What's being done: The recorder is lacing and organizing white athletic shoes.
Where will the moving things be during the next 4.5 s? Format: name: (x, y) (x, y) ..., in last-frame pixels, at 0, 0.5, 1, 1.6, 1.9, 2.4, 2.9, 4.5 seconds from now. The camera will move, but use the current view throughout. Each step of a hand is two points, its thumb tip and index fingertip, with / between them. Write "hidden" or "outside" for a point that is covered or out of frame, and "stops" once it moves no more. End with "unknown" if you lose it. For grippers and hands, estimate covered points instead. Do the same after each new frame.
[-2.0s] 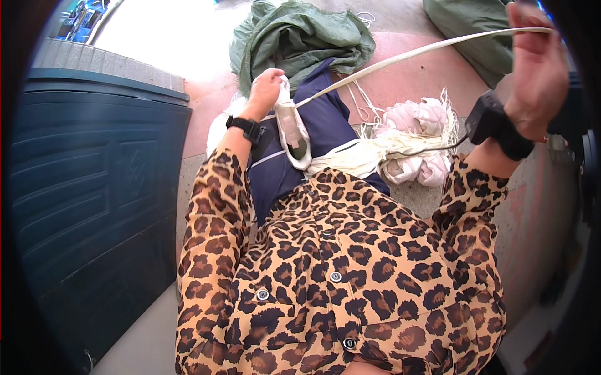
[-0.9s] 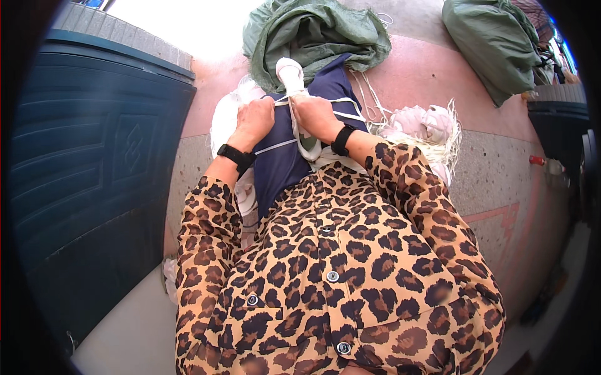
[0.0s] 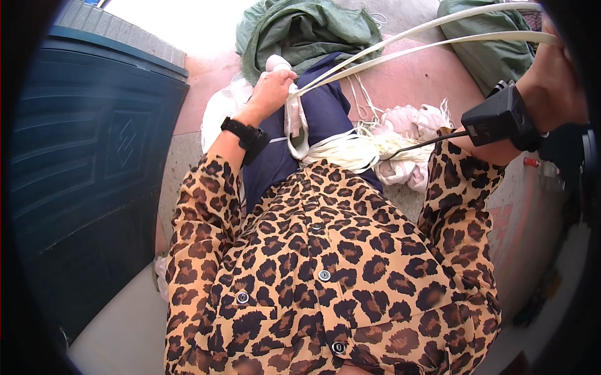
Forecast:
flat white shoelace: hidden hidden (301, 69) (283, 97) (284, 96) (284, 96) (284, 95) (307, 73)
left hand: (286, 81)/(288, 78) (285, 83)/(288, 80) (209, 62)/(214, 69) (244, 101)/(247, 105) (274, 111)/(276, 110) (259, 108)/(262, 110) (271, 105)/(272, 107) (293, 68)/(285, 57)

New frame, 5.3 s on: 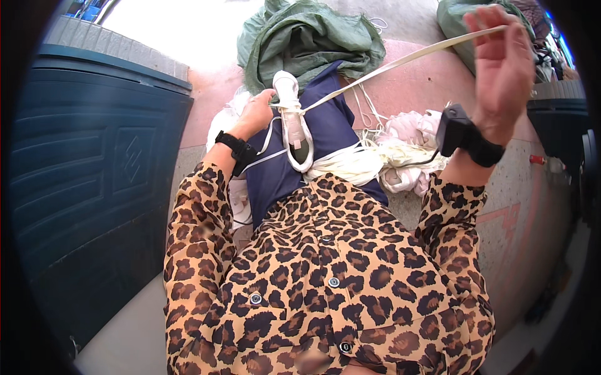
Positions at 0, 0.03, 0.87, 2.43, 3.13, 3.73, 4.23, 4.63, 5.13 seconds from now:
flat white shoelace: (371, 75) (365, 77) (295, 104) (372, 91) (374, 93) (376, 98) (377, 98) (373, 93) (286, 111)
left hand: (270, 104)/(273, 94) (270, 106)/(274, 95) (280, 114)/(280, 117) (292, 112)/(297, 113) (285, 121)/(287, 108) (288, 121)/(293, 115) (290, 119)/(291, 119) (303, 119)/(301, 117) (128, 68)/(132, 71)
right hand: (515, 31)/(501, 20) (496, 26)/(483, 22) (294, 121)/(294, 119) (524, 75)/(521, 76) (507, 75)/(497, 67) (508, 85)/(501, 75) (504, 82)/(500, 68) (498, 57)/(494, 45) (312, 126)/(308, 129)

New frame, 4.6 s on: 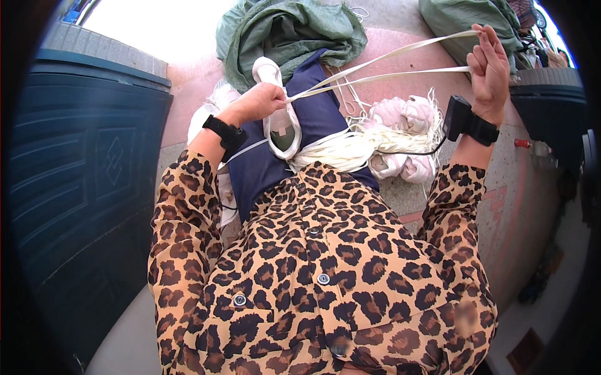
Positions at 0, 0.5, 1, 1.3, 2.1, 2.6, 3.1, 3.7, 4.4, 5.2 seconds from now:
flat white shoelace: (357, 73) (264, 97) (271, 99) (287, 98) (289, 99) (293, 99) (290, 100) (279, 101) stops
left hand: (284, 106)/(281, 104) (101, 61)/(105, 64) (206, 106)/(211, 106) (267, 110)/(267, 112) (269, 110)/(266, 116) (275, 106)/(269, 108) (280, 108)/(274, 113) (280, 106)/(278, 110) (266, 119)/(259, 129) (281, 122)/(279, 132)
right hand: (487, 35)/(482, 23) (293, 112)/(290, 116) (281, 126)/(280, 134) (287, 129)/(290, 138) (284, 133)/(294, 145) (283, 133)/(293, 145) (285, 136)/(296, 140) (286, 104)/(289, 103) (302, 94)/(304, 101) (283, 103)/(281, 102)

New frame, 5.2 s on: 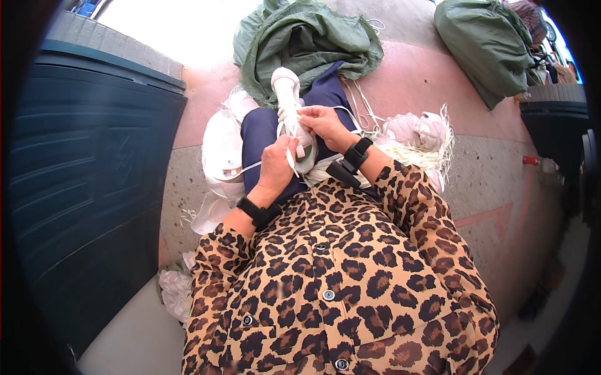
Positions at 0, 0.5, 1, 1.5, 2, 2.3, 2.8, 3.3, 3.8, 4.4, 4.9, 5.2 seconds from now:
left hand: (296, 138)/(293, 147) (294, 140)/(294, 135) (283, 118)/(281, 107) (178, 149)/(180, 150) (119, 165)/(123, 165) (215, 135)/(213, 127) (271, 131)/(273, 133) (268, 118)/(267, 117) (272, 130)/(271, 132) (271, 128)/(272, 126) (283, 127)/(276, 129) (282, 132)/(280, 128)
right hand: (298, 118)/(296, 116) (294, 122)/(291, 116) (291, 122)/(292, 119) (393, 104)/(384, 102) (443, 125)/(438, 123) (393, 109)/(387, 109) (311, 127)/(311, 126) (310, 115)/(311, 114) (313, 127)/(314, 124) (311, 121)/(311, 121) (311, 126)/(318, 122) (316, 118)/(317, 113)

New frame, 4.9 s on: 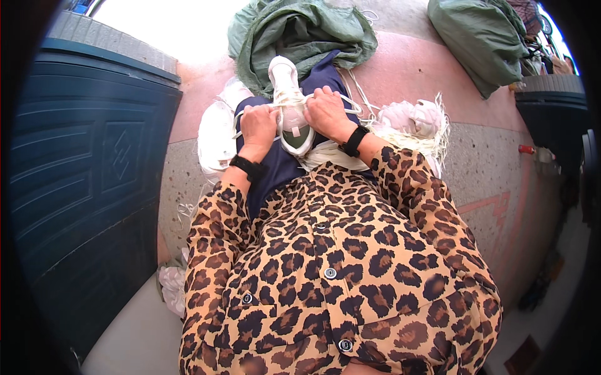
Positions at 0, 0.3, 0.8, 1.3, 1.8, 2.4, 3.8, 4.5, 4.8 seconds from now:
flat white shoelace: (289, 100) (292, 100) (326, 92) (306, 79) (370, 71) (284, 102) (329, 91) (314, 67) (291, 103)
left hand: (278, 113)/(272, 115) (278, 118)/(276, 115) (309, 94)/(308, 80) (299, 82)/(293, 69) (319, 107)/(313, 94) (264, 108)/(268, 101) (274, 105)/(277, 102) (301, 102)/(307, 101) (175, 97)/(182, 97)
right hand: (307, 111)/(314, 107) (312, 103)/(313, 98) (304, 113)/(299, 108) (299, 115)/(299, 113) (410, 43)/(417, 41) (301, 105)/(300, 111) (415, 77)/(407, 76) (370, 25)/(354, 29) (406, 53)/(406, 55)

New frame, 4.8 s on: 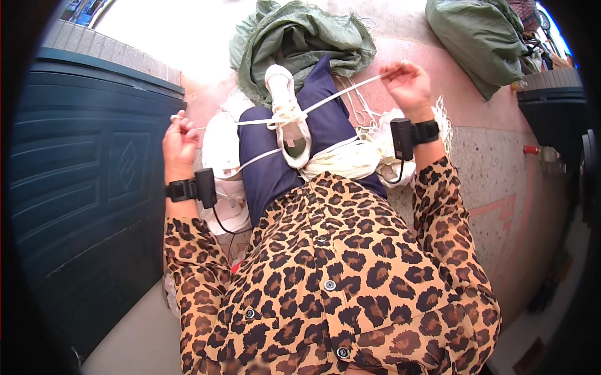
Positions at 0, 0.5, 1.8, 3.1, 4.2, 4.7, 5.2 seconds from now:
white athletic shoe upper: (289, 117) (288, 118) (288, 118) (291, 123) (267, 121) stops
flat white shoelace: (291, 115) (287, 119) (285, 118) (289, 108) (271, 121) stops
unlaced white shoe upper: (221, 143) (221, 143) (221, 143) (221, 143) (189, 155) (175, 158) (198, 156)
left hand: (179, 111)/(185, 110) (267, 138)/(269, 140) (280, 133)/(271, 137) (285, 100)/(285, 101) (187, 171)/(186, 172) (221, 169)/(214, 174) (216, 163)/(220, 159)
right hand: (403, 61)/(403, 63) (312, 135)/(310, 132) (305, 126)/(311, 126) (294, 97)/(295, 95) (269, 147)/(266, 149) (211, 138)/(221, 149) (255, 117)/(248, 128)

